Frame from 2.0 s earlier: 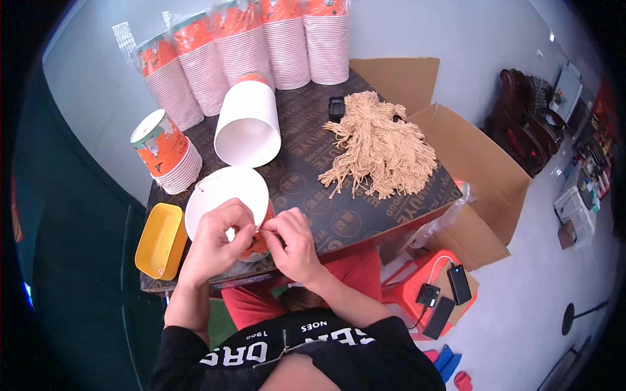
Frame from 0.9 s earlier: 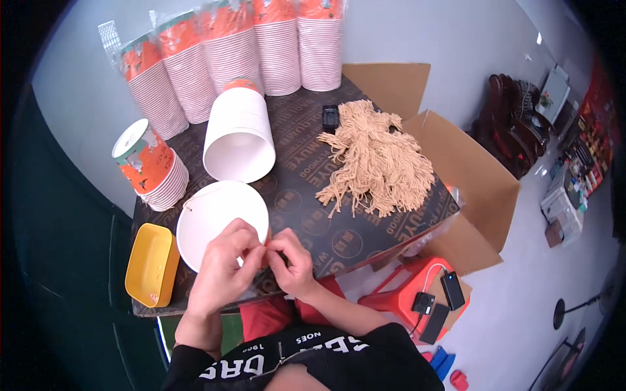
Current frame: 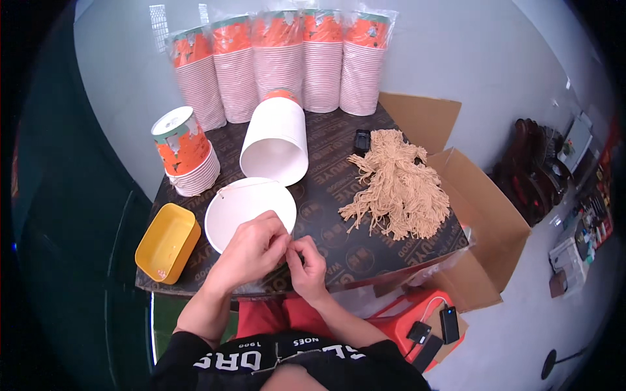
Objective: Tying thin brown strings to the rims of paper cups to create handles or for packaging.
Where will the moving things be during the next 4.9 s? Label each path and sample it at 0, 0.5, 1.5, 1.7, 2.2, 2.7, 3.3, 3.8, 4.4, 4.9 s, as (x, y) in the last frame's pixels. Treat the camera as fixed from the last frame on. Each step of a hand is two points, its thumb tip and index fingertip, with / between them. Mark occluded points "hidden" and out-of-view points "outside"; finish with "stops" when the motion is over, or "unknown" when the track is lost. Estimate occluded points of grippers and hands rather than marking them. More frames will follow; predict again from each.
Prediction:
thin brown string: (291, 240) (289, 241) (293, 247) (292, 244) (259, 189) (255, 188) (252, 190) (250, 189) (251, 188) (234, 186)
left hand: (285, 239)/(281, 241) (284, 238)/(279, 242) (285, 248)/(282, 250) (287, 246)/(282, 248) (292, 245)/(285, 247) (292, 244)/(284, 246) (293, 246)/(284, 247) (287, 244)/(282, 245) (283, 241)/(279, 244) (268, 231)/(264, 235)
right hand: (288, 251)/(289, 249) (293, 248)/(289, 246) (294, 252)/(295, 252) (295, 251)/(294, 253) (298, 252)/(298, 254) (297, 250)/(297, 253) (296, 251)/(296, 255) (291, 253)/(291, 253) (287, 252)/(287, 250) (277, 245)/(278, 242)

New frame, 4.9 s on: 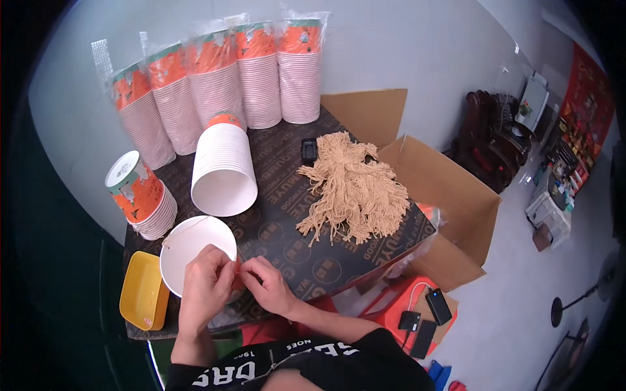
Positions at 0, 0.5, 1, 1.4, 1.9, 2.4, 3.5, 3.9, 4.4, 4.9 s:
thin brown string: (190, 226) (240, 263) (245, 242) (243, 236) (234, 230) (239, 245) (238, 247) (210, 238) (202, 240) (230, 254)
left hand: (230, 263)/(228, 268) (233, 265)/(233, 272) (236, 255)/(240, 259) (240, 258)/(242, 256) (240, 254)/(240, 255) (239, 255)/(236, 258) (238, 259)/(233, 259) (234, 257)/(227, 254) (234, 255)/(229, 253) (223, 245)/(220, 249)
right hand: (244, 273)/(244, 270) (245, 269)/(245, 267) (263, 253)/(255, 243) (260, 249)/(248, 237) (248, 235)/(238, 224) (246, 251)/(240, 242) (246, 251)/(241, 246) (244, 253)/(236, 248) (244, 255)/(246, 250) (251, 262)/(250, 261)

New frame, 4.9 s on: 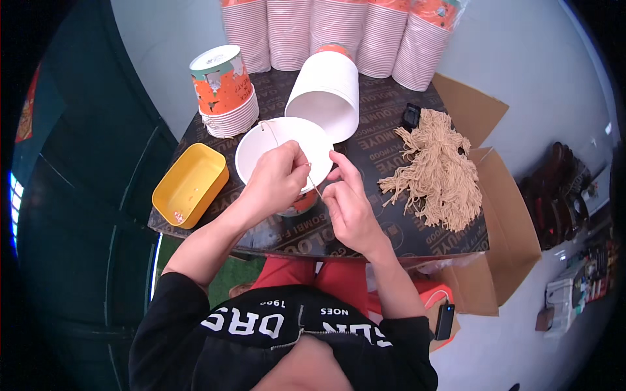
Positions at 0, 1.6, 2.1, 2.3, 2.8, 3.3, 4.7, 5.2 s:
orange printed paper cup: (286, 164) (293, 164) (292, 163) (292, 162) (299, 165) (306, 163) (304, 167) (165, 73)
thin brown string: (309, 179) (317, 176) (317, 172) (318, 169) (322, 174) (323, 186) (329, 201) hidden
left hand: (305, 167)/(300, 170) (301, 194)/(300, 191) (302, 199)/(302, 198) (303, 197)/(303, 196) (305, 189)/(305, 186) (308, 202)/(316, 194) (266, 158)/(256, 171) (155, 96)/(149, 107)
right hand: (328, 196)/(328, 194) (322, 190)/(328, 188) (321, 189)/(325, 187) (319, 191)/(321, 186) (318, 198)/(320, 194) (321, 196)/(322, 194) (373, 215)/(370, 206) (386, 214)/(379, 212)

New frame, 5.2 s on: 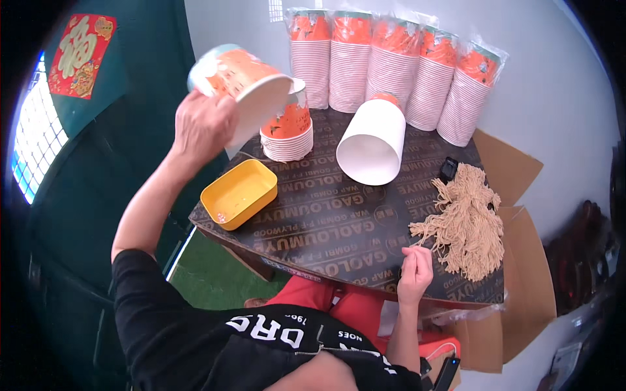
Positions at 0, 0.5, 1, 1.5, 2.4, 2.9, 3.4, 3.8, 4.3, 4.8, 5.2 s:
orange printed paper cup: (241, 90) (255, 70) (285, 101) stops
orange printed paper cup: (368, 157) (368, 157) (368, 157) (368, 157) (373, 162) (378, 166) (371, 173) (377, 182) (374, 236) (376, 242) (352, 223)
left hand: (230, 107)/(223, 114) (277, 81)/(275, 80) (307, 152)/(301, 153) (327, 159)/(319, 153) (332, 165)/(328, 167) (321, 155)/(334, 159) (320, 154)/(336, 161) (324, 157)/(334, 165) (358, 163)/(374, 155) (368, 207)/(363, 208) (331, 186)/(330, 188)
right hand: (411, 255)/(405, 252) (410, 258)/(403, 256) (407, 258)/(401, 257) (396, 204)/(401, 199) (392, 181)/(396, 182) (397, 181)/(403, 167) (398, 183)/(402, 167) (403, 181)/(397, 176) (387, 204)/(379, 199) (390, 185)/(379, 191) (408, 177)/(397, 180)

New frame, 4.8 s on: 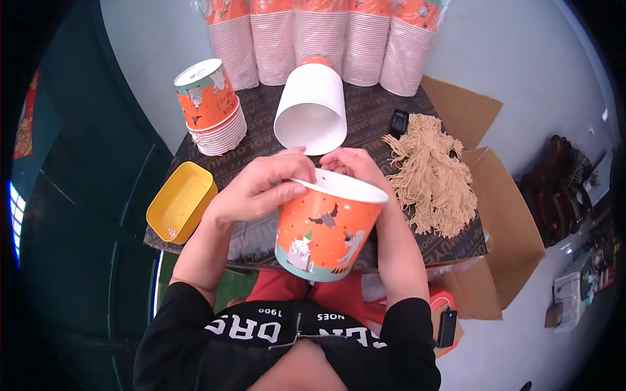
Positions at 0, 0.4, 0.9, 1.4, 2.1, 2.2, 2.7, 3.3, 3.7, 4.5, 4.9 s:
orange printed paper cup: (326, 225) (298, 208) (254, 188) (260, 192) stops
thin brown string: hidden hidden hidden hidden (392, 216) (381, 220) (365, 224) (359, 227) (359, 230) (355, 242) (356, 240)
left hand: (304, 192)/(300, 193) (258, 177)/(259, 179) (248, 214)/(247, 212) (232, 238)/(236, 229) (242, 252)/(248, 252) (251, 259)/(256, 259) (280, 256)/(281, 255) (309, 247)/(305, 254) (296, 241)/(292, 261) (289, 255)/(284, 256) (287, 262)/(284, 261)
right hand: (334, 153)/(324, 162) (352, 140)/(341, 146) (413, 133)/(409, 131) (406, 215)/(407, 213) (382, 236)/(387, 235) (358, 253)/(364, 249) (326, 247)/(327, 235) (316, 254)/(322, 236) (312, 248)/(317, 234) (298, 259)/(302, 256) (300, 258)/(301, 260)

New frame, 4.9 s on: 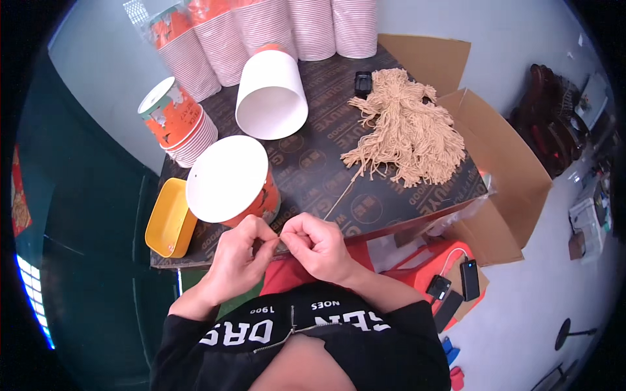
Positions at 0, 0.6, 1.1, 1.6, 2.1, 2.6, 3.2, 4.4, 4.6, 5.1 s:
thin brown string: (335, 204) (347, 191) (340, 194) (337, 193) (331, 192) (324, 191) (279, 179) (280, 162) (277, 168) (275, 174)
left hand: (273, 243)/(269, 241) (234, 171)/(240, 167) (253, 191)/(259, 179) (259, 191)/(265, 178) (262, 188)/(265, 186) (257, 176)/(255, 184) (273, 191)/(273, 189) (274, 181)/(271, 184) (272, 180)/(266, 180) (274, 188)/(268, 184)
right hand: (284, 235)/(286, 237) (291, 182)/(292, 186) (281, 182)/(282, 185) (278, 181)/(280, 185) (273, 183)/(274, 185) (289, 204)/(288, 202) (286, 175)/(283, 175) (284, 179)/(282, 172) (281, 186)/(280, 182) (283, 181)/(279, 175)

